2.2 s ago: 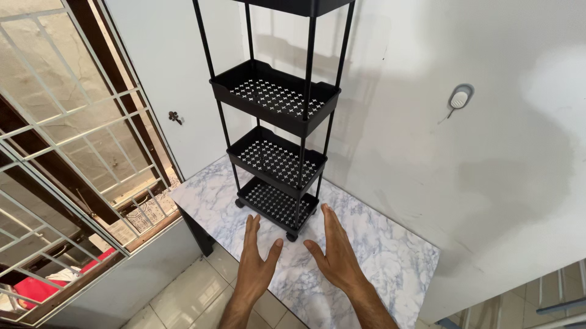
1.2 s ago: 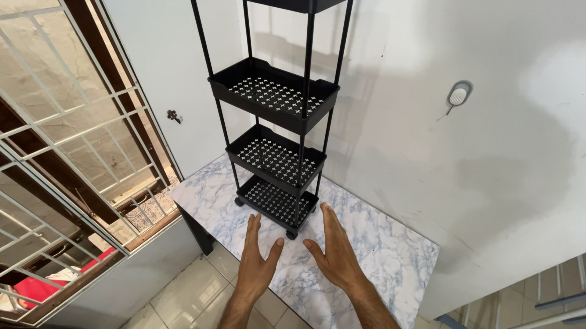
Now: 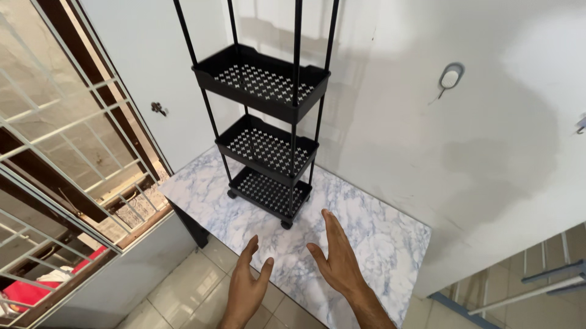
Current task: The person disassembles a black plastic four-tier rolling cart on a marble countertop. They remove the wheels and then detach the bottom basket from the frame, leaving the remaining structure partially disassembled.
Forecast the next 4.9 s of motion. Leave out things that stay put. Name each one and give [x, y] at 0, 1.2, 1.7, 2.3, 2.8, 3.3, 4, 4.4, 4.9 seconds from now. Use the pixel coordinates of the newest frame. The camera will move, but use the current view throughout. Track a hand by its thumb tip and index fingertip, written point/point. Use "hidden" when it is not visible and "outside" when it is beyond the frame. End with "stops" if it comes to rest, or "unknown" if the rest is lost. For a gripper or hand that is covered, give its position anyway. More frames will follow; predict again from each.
black four-tier rolling cart: [266, 113] [266, 113] [266, 113] [258, 112] [266, 119] [267, 148] [269, 166] stops
black caster wheel: [287, 224] [287, 224] [287, 224] [299, 222] [337, 234] [383, 248] [385, 249] [387, 249] [383, 241]
black caster wheel: hidden hidden hidden [322, 159] [373, 156] [388, 162] [391, 176] stops
left hand: [270, 260]/[253, 238] [279, 149]/[255, 122] [296, 119]/[276, 87] [287, 106]/[269, 85] [243, 91]/[226, 77] [232, 122]/[219, 114] [231, 146]/[219, 140] [230, 153]/[217, 148] [230, 153]/[219, 149]
right hand: [310, 243]/[327, 212] [288, 192]/[301, 169] [289, 192]/[304, 170] [292, 186]/[303, 161] [302, 175]/[303, 161] [298, 179]/[293, 168] [293, 186]/[287, 177] [292, 184]/[285, 174] [283, 184]/[296, 161]

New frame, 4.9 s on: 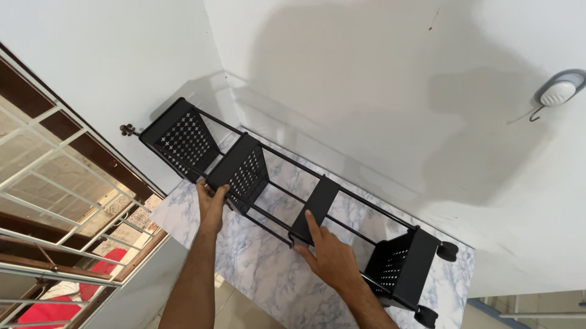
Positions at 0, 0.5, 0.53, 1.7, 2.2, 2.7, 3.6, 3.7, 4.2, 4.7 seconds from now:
black caster wheel: [426, 316] [425, 303] [425, 303] [423, 302] hidden hidden hidden hidden [407, 308] [409, 302]
black caster wheel: [448, 250] [442, 239] [442, 239] [441, 239] [435, 241] [429, 245] [423, 247] [425, 246] [418, 230] [418, 230]
left hand: [226, 186]/[211, 178] [226, 185]/[210, 178] [226, 185]/[210, 179] [271, 213]/[242, 197] [317, 235]/[276, 213] [306, 232]/[271, 203] [308, 231]/[274, 209] [311, 232]/[277, 214] [363, 262]/[356, 248] [368, 257]/[360, 263]
right hand: [297, 249]/[311, 212] [288, 248]/[295, 207] [288, 248]/[294, 209] [338, 250]/[347, 215] [361, 277]/[372, 240] [357, 287]/[363, 252] [359, 291]/[364, 260] [366, 294]/[370, 266] [384, 305]/[388, 282] [388, 297]/[392, 284]

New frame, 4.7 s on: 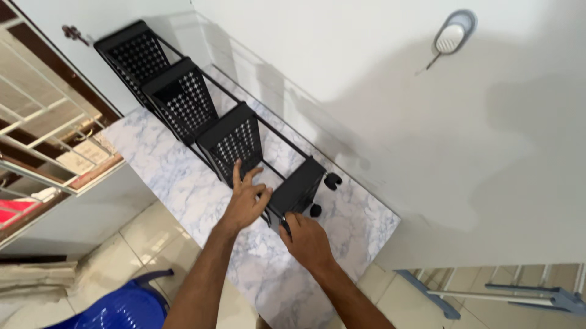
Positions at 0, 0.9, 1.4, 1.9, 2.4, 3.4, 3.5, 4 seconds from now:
left hand: [271, 189]/[267, 196] [275, 185]/[260, 194] [276, 186]/[260, 195] [276, 188]/[269, 187] [271, 185]/[274, 179] stops
right hand: [281, 228]/[288, 217] [280, 217]/[288, 217] [286, 215]/[284, 227] [275, 219]/[286, 217] [279, 220]/[287, 210] [268, 225]/[285, 206] [265, 230]/[287, 208] [276, 222]/[284, 215]

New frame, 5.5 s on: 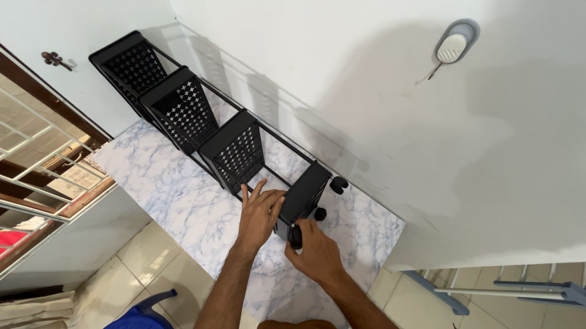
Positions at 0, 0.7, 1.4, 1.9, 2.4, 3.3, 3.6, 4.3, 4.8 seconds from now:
black caster wheel: [295, 237] [298, 233] [295, 238] [296, 237] [296, 236] [296, 235] [301, 232] [301, 266] [340, 228]
left hand: [282, 199]/[285, 194] [283, 199]/[285, 194] [283, 200]/[286, 195] [284, 200]/[286, 195] [283, 200]/[285, 195] [283, 199]/[286, 195] [283, 199]/[287, 194] [284, 202]/[286, 194] [297, 222]/[284, 194]
right hand: [289, 245]/[298, 224] [287, 233]/[302, 220] [288, 248]/[296, 219] [294, 239]/[299, 228] [293, 234]/[299, 233] [293, 233]/[299, 235] [294, 232]/[297, 228] [291, 266]/[299, 267] [333, 233]/[341, 219]

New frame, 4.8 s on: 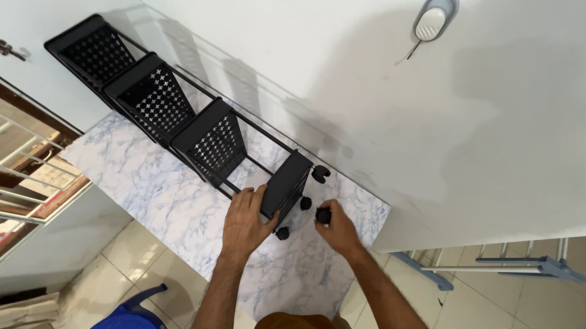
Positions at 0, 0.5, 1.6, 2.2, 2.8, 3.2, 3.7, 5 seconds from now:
black caster wheel: [323, 216] [330, 200] [328, 207] [330, 208] [333, 203] [337, 197] stops
black caster wheel: [320, 174] [313, 196] [296, 204] [296, 204] [299, 195] [300, 196] [304, 198] [305, 197]
left hand: [277, 212]/[262, 184] [266, 230]/[253, 203] [315, 256]/[297, 230] [309, 245]/[308, 228] [285, 204]/[279, 181] stops
right hand: [316, 221]/[323, 206] [327, 207]/[327, 190] [327, 214]/[327, 199] [332, 220]/[331, 195] [296, 201]/[297, 184] [295, 196]/[303, 192] [296, 195]/[303, 193] [298, 195]/[308, 193]

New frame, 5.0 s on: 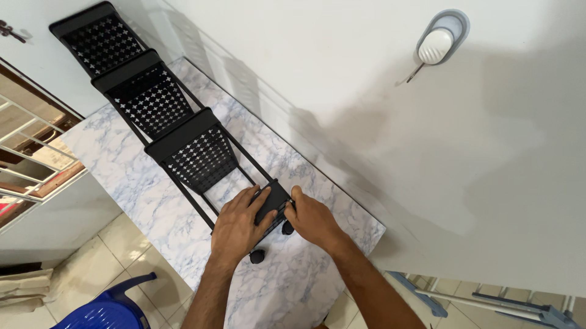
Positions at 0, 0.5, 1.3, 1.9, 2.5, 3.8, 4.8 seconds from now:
black caster wheel: [296, 207] [296, 209] [298, 220] [317, 228] [311, 228] [308, 213] [308, 213]
left hand: [276, 214]/[266, 189] [276, 215]/[266, 191] [275, 214]/[263, 197] [282, 236]/[289, 225] [284, 250]/[282, 231] [254, 254]/[219, 232] [242, 253]/[226, 236]
right hand: [288, 205]/[298, 204] [289, 204]/[296, 205] [292, 214]/[299, 214] [313, 235]/[317, 222] [309, 237]/[309, 222] [216, 207]/[215, 177] [224, 204]/[216, 193]

